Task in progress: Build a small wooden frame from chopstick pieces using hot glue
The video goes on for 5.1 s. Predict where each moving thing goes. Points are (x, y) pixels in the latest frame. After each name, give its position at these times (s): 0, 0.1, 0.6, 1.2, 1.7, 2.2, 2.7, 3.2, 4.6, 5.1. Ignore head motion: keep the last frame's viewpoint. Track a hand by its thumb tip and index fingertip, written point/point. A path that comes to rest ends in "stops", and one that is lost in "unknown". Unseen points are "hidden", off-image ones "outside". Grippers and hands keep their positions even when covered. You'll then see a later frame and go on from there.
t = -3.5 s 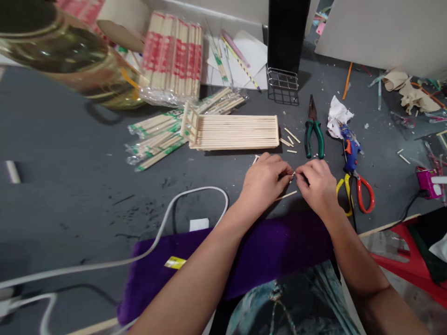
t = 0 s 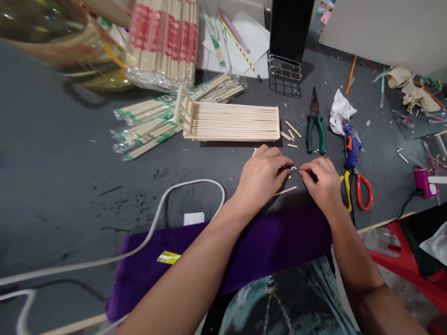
left hand: (288, 168)/(292, 166) (288, 168)/(292, 167) (289, 169)/(292, 167) (298, 168)/(301, 171) (287, 164)/(295, 161) (291, 167)/(297, 168) stops

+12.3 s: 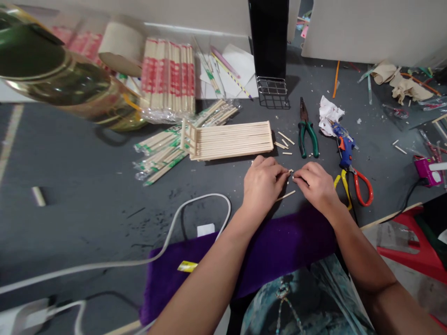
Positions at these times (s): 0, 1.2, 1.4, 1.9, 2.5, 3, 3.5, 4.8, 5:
right hand: (295, 178)/(292, 179) (295, 171)/(291, 173) (295, 172)/(291, 176) (293, 170)/(293, 176) (292, 170)/(291, 174) (293, 168)/(291, 171) (292, 169)/(291, 174) (295, 176)/(289, 177) (296, 175)/(290, 176)

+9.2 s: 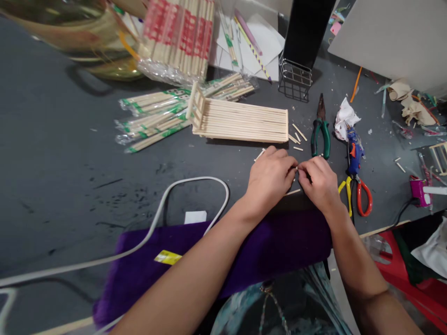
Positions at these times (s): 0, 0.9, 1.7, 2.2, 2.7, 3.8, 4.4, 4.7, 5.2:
left hand: (293, 168)/(295, 171) (294, 169)/(295, 170) (294, 168)/(295, 170) (294, 168)/(295, 170) (294, 168)/(295, 170) (293, 166)/(294, 171) (287, 158)/(291, 161) (290, 166)/(293, 168) (293, 168)/(295, 169)
right hand: (302, 170)/(297, 173) (304, 170)/(300, 173) (304, 169)/(299, 172) (301, 169)/(298, 171) (302, 169)/(299, 171) (305, 170)/(303, 171) (301, 178)/(297, 182) (306, 172)/(302, 177) (308, 173)/(303, 177)

